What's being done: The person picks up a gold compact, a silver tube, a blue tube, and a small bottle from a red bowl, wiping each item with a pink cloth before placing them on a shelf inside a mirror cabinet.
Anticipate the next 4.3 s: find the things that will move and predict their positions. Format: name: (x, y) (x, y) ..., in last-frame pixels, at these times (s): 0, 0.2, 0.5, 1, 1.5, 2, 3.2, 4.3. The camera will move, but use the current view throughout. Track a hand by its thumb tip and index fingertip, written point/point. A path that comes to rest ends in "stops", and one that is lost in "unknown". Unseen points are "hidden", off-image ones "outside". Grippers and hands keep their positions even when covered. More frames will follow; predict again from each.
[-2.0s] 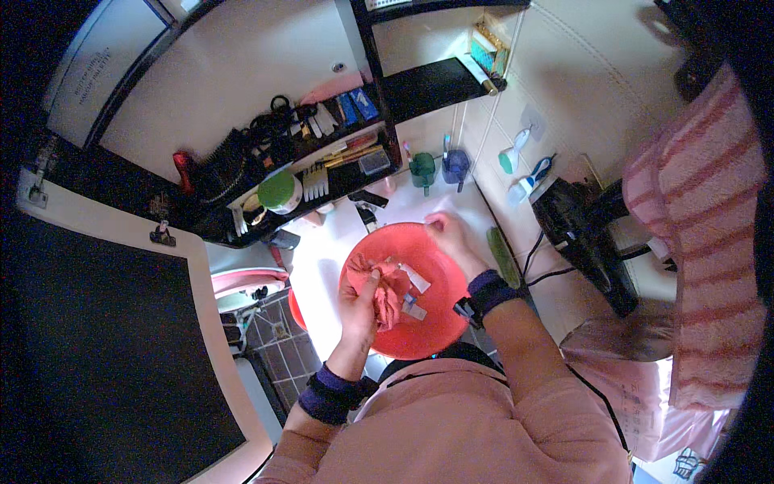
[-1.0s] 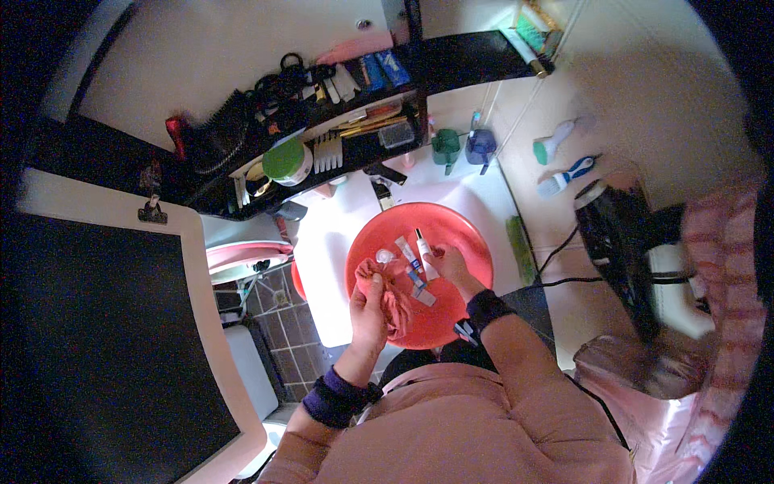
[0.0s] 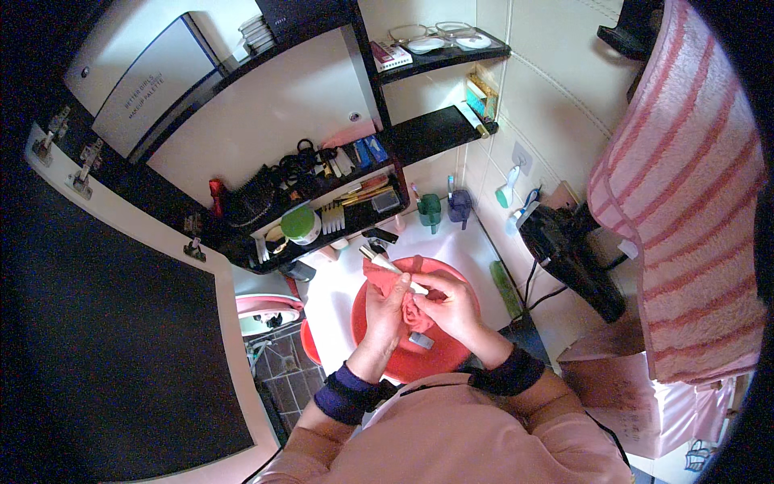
pink cloth: (402, 296) (394, 294) (407, 319) (356, 283) (385, 268) (401, 291) (393, 312) (398, 314)
silver-white tube: (394, 271) (399, 277) (421, 299) (381, 286) (392, 249) (436, 129) (449, 94) (460, 89)
left hand: (399, 271)/(391, 264) (407, 285)/(398, 273) (425, 307)/(410, 275) (352, 261)/(344, 247) (400, 261)/(397, 255) (405, 282)/(405, 278) (404, 304)/(405, 298) (408, 305)/(408, 297)
right hand: (416, 297)/(413, 278) (423, 276)/(423, 261) (418, 271)/(419, 259) (407, 301)/(401, 281) (410, 273)/(410, 260) (430, 161)/(436, 151) (449, 115)/(460, 102) (456, 98)/(466, 90)

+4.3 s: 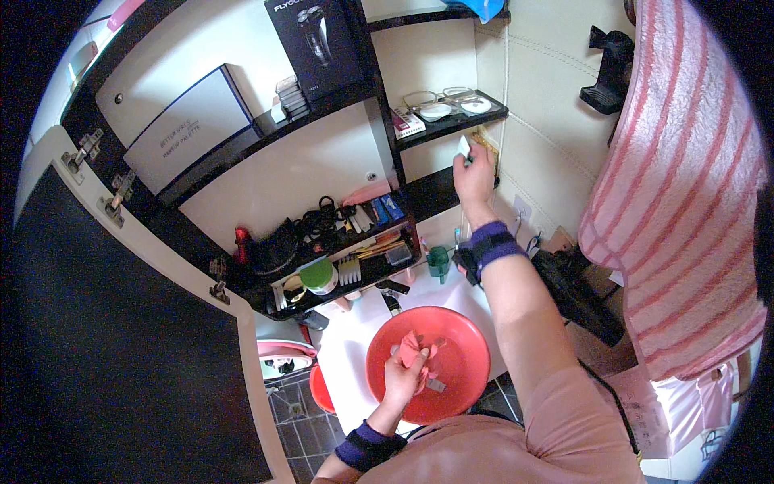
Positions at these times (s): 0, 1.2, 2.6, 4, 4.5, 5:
pink cloth: (414, 357) (379, 364) (407, 349) (424, 347) (427, 355) (411, 373)
silver-white tube: (464, 149) (465, 183) stops
blue tube with white cap: (424, 368) (424, 368) (418, 335) (425, 335) (413, 331) (436, 344)
left hand: (422, 349)/(422, 342) (385, 356)/(388, 357) (383, 326)/(396, 318) (421, 332)/(417, 319) (425, 340)/(427, 333) (428, 357)/(416, 341)
right hand: (461, 156)/(469, 149) (431, 352)/(431, 348) (429, 346)/(430, 337) (442, 349)/(442, 344) (442, 349)/(440, 344) (446, 328)/(442, 326)

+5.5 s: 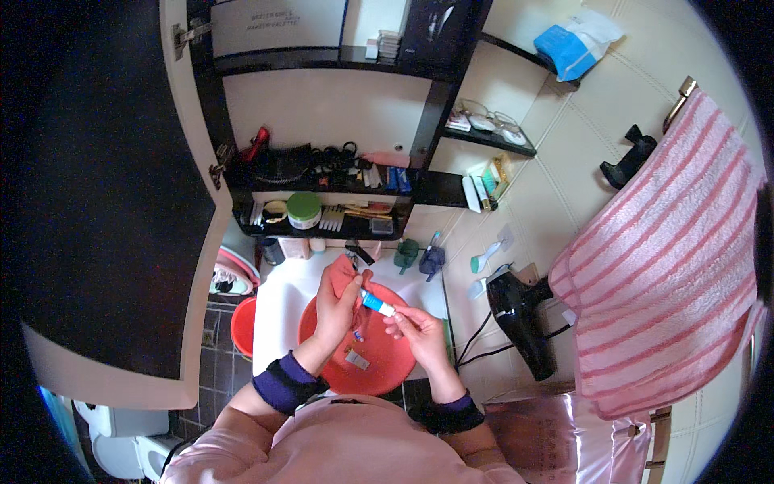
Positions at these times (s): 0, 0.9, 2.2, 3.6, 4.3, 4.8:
pink cloth: (347, 288) (334, 311) (310, 353) (363, 295) (362, 291) (372, 311)
blue tube with white cap: (377, 305) (460, 193) stops
white ointment tube with blue label: (358, 333) hidden (352, 328) (378, 321) (375, 317) (373, 284)
left hand: (356, 278)/(351, 265) (333, 292)/(329, 281) (308, 338)/(306, 332) (366, 284)/(362, 262) (353, 271)/(359, 261) (366, 288)/(378, 291)
right hand: (397, 316)/(392, 307) (466, 206)/(459, 212) (356, 343)/(363, 340) (373, 335)/(380, 320) (375, 333)/(380, 320) (382, 327)/(387, 313)

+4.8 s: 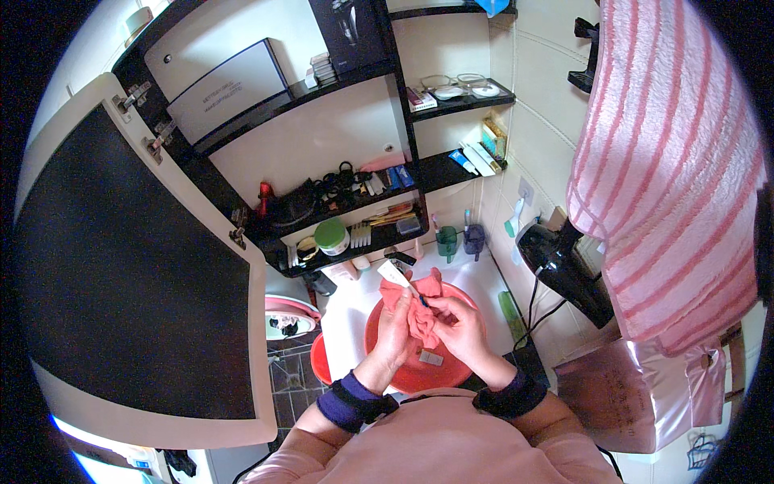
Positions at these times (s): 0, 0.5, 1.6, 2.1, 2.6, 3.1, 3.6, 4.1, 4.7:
pink cloth: (414, 309) (428, 335) (405, 290) (409, 301) (398, 318) (378, 335) (380, 343) (375, 370) (361, 341)
white ointment tube with blue label: (403, 283) (437, 298) (414, 291) (413, 277) (455, 185) (455, 164) stops
left hand: (401, 288)/(414, 287) (426, 307)/(425, 298) (388, 272)/(401, 262) (418, 285)/(418, 287) (399, 298)/(400, 303) (379, 315)/(380, 315) (382, 329)/(383, 326) (376, 358)/(375, 357) (347, 329)/(351, 324)
right hand: (427, 320)/(428, 305) (444, 301)/(444, 298) (429, 317)/(422, 322) (431, 309)/(428, 309) (459, 206)/(455, 217) (462, 173)/(456, 186) (428, 301)/(429, 304) (403, 339)/(407, 320) (401, 342)/(406, 332)

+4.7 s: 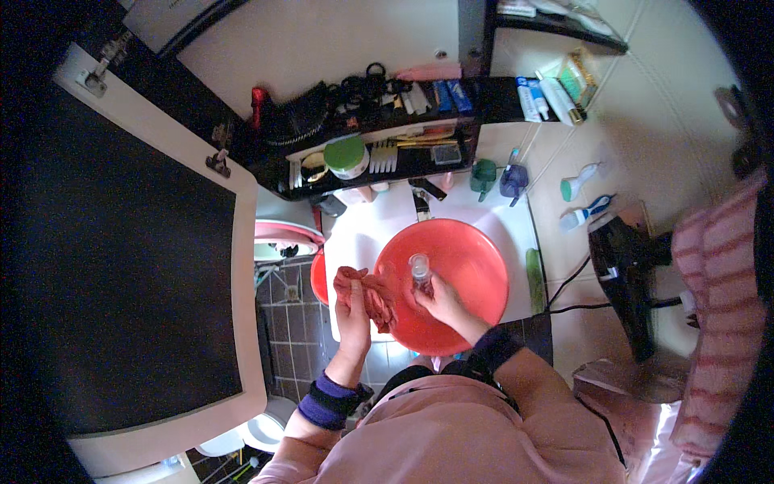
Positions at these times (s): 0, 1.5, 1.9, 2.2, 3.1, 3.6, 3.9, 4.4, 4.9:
pink cloth: (369, 296) (416, 273) (442, 283) (426, 282) (440, 306) (437, 308) (439, 278) (428, 298) (405, 297)
small clear bottle: (421, 273) (461, 343) (476, 294) (463, 285) (472, 286) (464, 278) (505, 259) (532, 78) (499, 68)
left hand: (354, 281)/(358, 272) (419, 270)/(402, 212) (475, 300)/(460, 241) (457, 287)/(452, 258) (414, 247)/(442, 245) (431, 253)/(440, 255) (445, 261)/(444, 252) (433, 275)/(433, 268) (406, 280)/(409, 275)
right hand: (413, 292)/(420, 280) (445, 315)/(433, 313) (486, 276)/(452, 305) (483, 273)/(477, 270) (453, 280)/(473, 247) (449, 287)/(466, 247) (467, 248)/(484, 212) (505, 80)/(522, 66) (487, 77)/(494, 57)

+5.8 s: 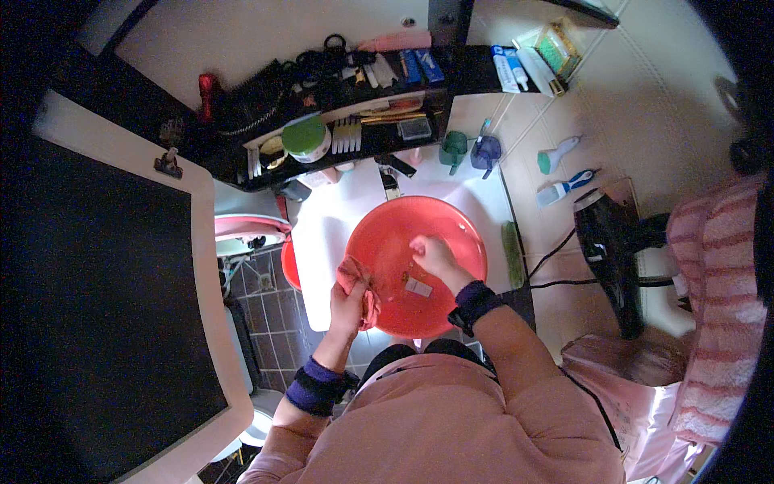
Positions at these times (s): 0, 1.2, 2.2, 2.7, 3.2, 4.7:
pink cloth: (360, 290) (349, 265) (368, 259) (387, 271) (386, 260) (376, 285)
small flat sachet: (418, 288) (388, 249) (390, 257) (392, 242) (395, 233) (476, 68)
left hand: (364, 276)/(364, 272) (324, 241)/(342, 230) (357, 227)/(359, 223) (398, 253)/(391, 240) (408, 247)/(394, 240) (383, 272)/(374, 270)
right hand: (414, 254)/(413, 246) (396, 255)/(397, 249) (396, 264)/(395, 260) (407, 254)/(406, 252) (411, 261)/(411, 257) (484, 102)/(475, 101)

